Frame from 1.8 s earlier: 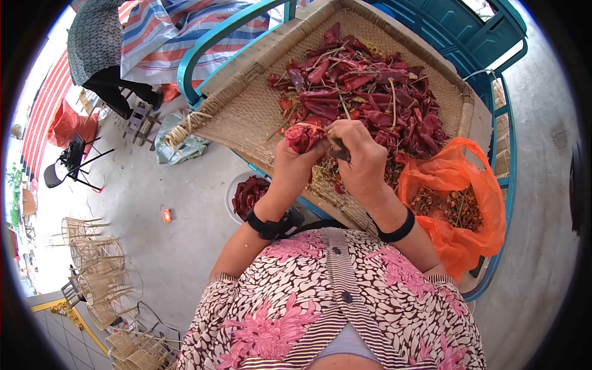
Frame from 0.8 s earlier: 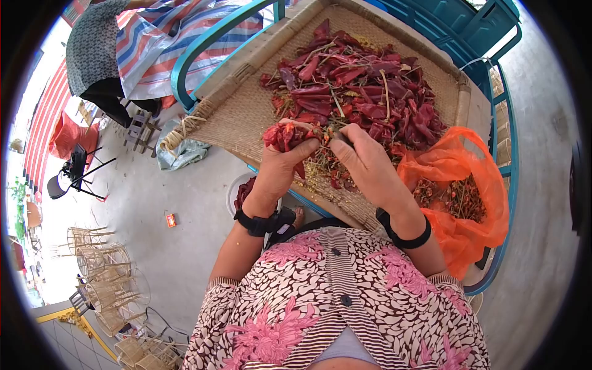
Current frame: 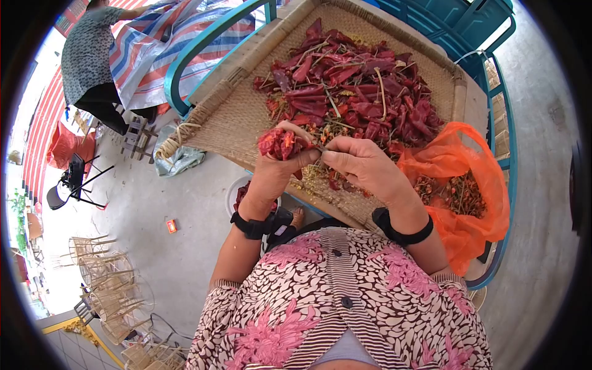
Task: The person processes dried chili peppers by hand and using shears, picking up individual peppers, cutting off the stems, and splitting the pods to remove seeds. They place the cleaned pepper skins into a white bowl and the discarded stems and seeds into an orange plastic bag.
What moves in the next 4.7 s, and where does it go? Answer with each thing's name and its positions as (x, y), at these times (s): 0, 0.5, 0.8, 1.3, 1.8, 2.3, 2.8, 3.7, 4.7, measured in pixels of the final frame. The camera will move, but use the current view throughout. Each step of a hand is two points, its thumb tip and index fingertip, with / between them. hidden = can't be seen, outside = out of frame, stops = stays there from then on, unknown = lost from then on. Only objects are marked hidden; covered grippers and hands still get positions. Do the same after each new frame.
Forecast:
small shears with blue handle: (328, 151) (334, 148) (335, 151) (332, 148) (341, 152) (336, 158) (351, 155) (335, 147) (306, 97)
bunch of dried red chili skins: (281, 144) (285, 143) (285, 144) (285, 143) (287, 145) (288, 147) (296, 154) (291, 155) (222, 162)
left hand: (317, 152)/(305, 142) (320, 152)/(307, 138) (319, 153)/(306, 138) (318, 149)/(301, 134) (315, 153)/(302, 138) (318, 166)/(306, 144) (322, 170)/(310, 148) (317, 173)/(309, 147) (243, 167)/(241, 156)
right hand: (327, 155)/(328, 168) (328, 156)/(341, 155) (328, 159)/(341, 158) (323, 150)/(327, 156) (330, 159)/(336, 161) (327, 162)/(331, 166) (326, 164)/(328, 151) (319, 160)/(321, 159) (302, 103)/(305, 93)

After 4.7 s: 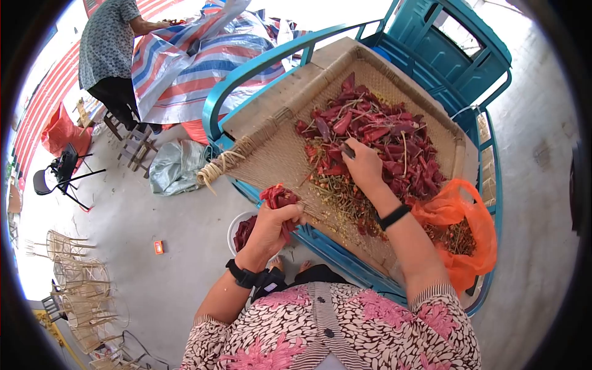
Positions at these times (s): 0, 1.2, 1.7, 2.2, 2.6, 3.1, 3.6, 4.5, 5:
small shears with blue handle: (348, 150) (364, 195) (377, 202) (386, 198) (365, 160) (373, 161) (367, 178) (364, 179) (359, 190)
bunch of dried red chili skins: (279, 200) (330, 187) (333, 197) (323, 193) (309, 185) (313, 186) (316, 173) (318, 177) (316, 180)
dark red dried chili pepper: hidden (348, 156) (348, 156) (348, 156) (348, 156) (341, 158) (338, 173) (332, 189) (332, 192)
left hand: (302, 208)/(298, 197) (350, 194)/(346, 192) (350, 213)/(347, 201) (341, 206)/(339, 194) (325, 188)/(322, 188) (334, 185)/(328, 171) (340, 176)/(331, 161) (339, 182)/(336, 173) (335, 192)/(327, 183)
right hand: (344, 155)/(347, 146) (354, 188)/(360, 181) (368, 190)/(367, 192) (381, 183)/(376, 186) (363, 165)/(366, 157) (357, 156)/(358, 158) (354, 176)/(351, 176) (349, 168)/(350, 173) (353, 176)/(352, 176)

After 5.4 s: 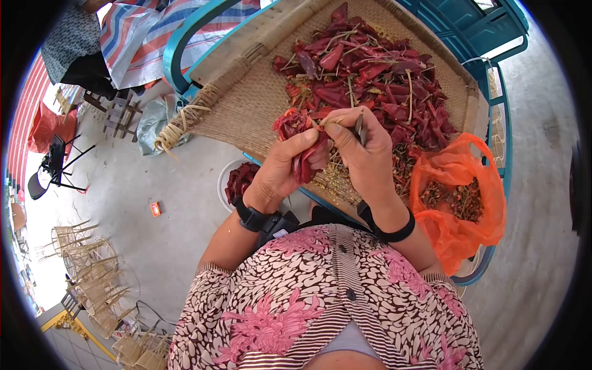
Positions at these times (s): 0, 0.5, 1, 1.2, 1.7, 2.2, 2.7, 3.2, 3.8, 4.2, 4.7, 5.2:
small shears with blue handle: (361, 134) (387, 153) (379, 125) (353, 150) (330, 143) (357, 148) (381, 153) (351, 122) (326, 99) (354, 154) (385, 150) (342, 174)
bunch of dried red chili skins: (298, 131) (295, 129) (309, 139) (306, 139) (300, 140) (303, 145) (251, 161) (241, 182) hidden hidden hidden hidden
broad red dried chili pepper: hidden hidden hidden hidden hidden hidden hidden hidden hidden (340, 126) (344, 150) (327, 145)
left hand: (317, 134)/(319, 134) (323, 140)/(319, 134) (332, 173)/(324, 131) (334, 176)/(325, 131) (333, 159)/(320, 126) (332, 175)/(328, 145) (281, 184)/(271, 155) (246, 194)/(232, 175) (292, 211)/(303, 190) (314, 126)/(334, 125) (358, 164)/(353, 121) (325, 155)/(331, 135)
right hand: (333, 124)/(333, 127) (356, 136)/(365, 130) (364, 129)/(378, 125) (340, 159)/(358, 142) (331, 156)/(348, 146) (323, 137)/(328, 154) (379, 121)/(366, 137) (355, 139)/(351, 149) (335, 106)/(331, 91) (347, 149)/(342, 138) (360, 149)/(362, 142) (337, 157)/(336, 147)

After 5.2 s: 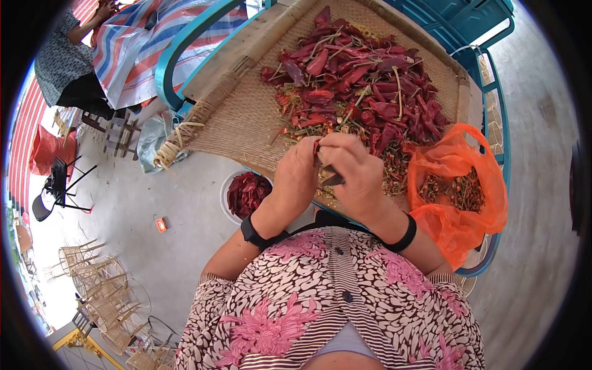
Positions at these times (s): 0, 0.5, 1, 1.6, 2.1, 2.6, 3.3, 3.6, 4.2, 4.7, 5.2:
small shears with blue handle: (333, 178) (349, 153) (351, 157) (346, 122) (354, 111) (368, 150) (362, 128) (357, 126) (352, 123) (346, 133) (349, 145)
broad red dried chili pepper: (317, 150) (317, 161) (317, 165) (280, 136) (283, 140) (303, 128) (294, 132) (317, 139) (299, 136) (304, 137) (298, 148)
slender red dried chili pepper: hidden hidden hidden hidden (333, 104) (322, 125) (318, 129) hidden hidden hidden hidden
left hand: (317, 160)/(321, 139) (326, 168)/(327, 165) (326, 173)/(329, 166) (300, 135)/(292, 129) (303, 139)/(294, 134) (318, 132)/(312, 117) (318, 137)/(316, 125) (325, 144)/(323, 115) (315, 137)/(321, 131) (320, 138)/(319, 132) (313, 153)/(315, 150)
right hand: (327, 161)/(324, 151) (331, 143)/(330, 147) (339, 140)/(341, 142) (345, 128)/(349, 117) (341, 116)/(347, 109) (347, 114)/(343, 114) (337, 126)/(334, 122) (334, 126)/(331, 123) (328, 130)/(325, 127) (322, 136)/(325, 130) (327, 134)/(326, 137)

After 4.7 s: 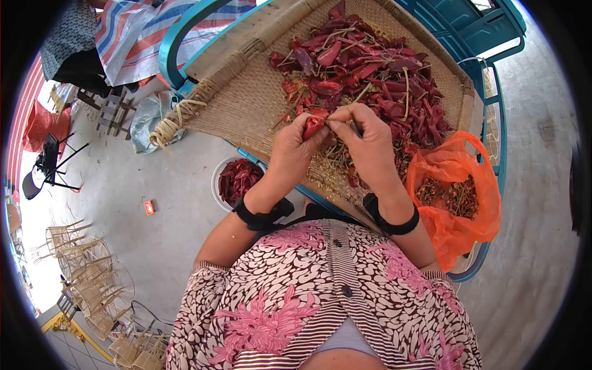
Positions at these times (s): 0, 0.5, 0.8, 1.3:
small shears with blue handle: (356, 127) (361, 139) (363, 137) (372, 121)
broad red dried chili pepper: (313, 127) (308, 137) (312, 149) (271, 141)
left hand: (330, 129)/(328, 123) (323, 143)/(326, 140) (331, 160)/(334, 155) (302, 147)/(294, 138)
right hand: (332, 127)/(336, 121) (340, 125)/(337, 128) (346, 120)/(345, 124) (361, 121)/(368, 118)

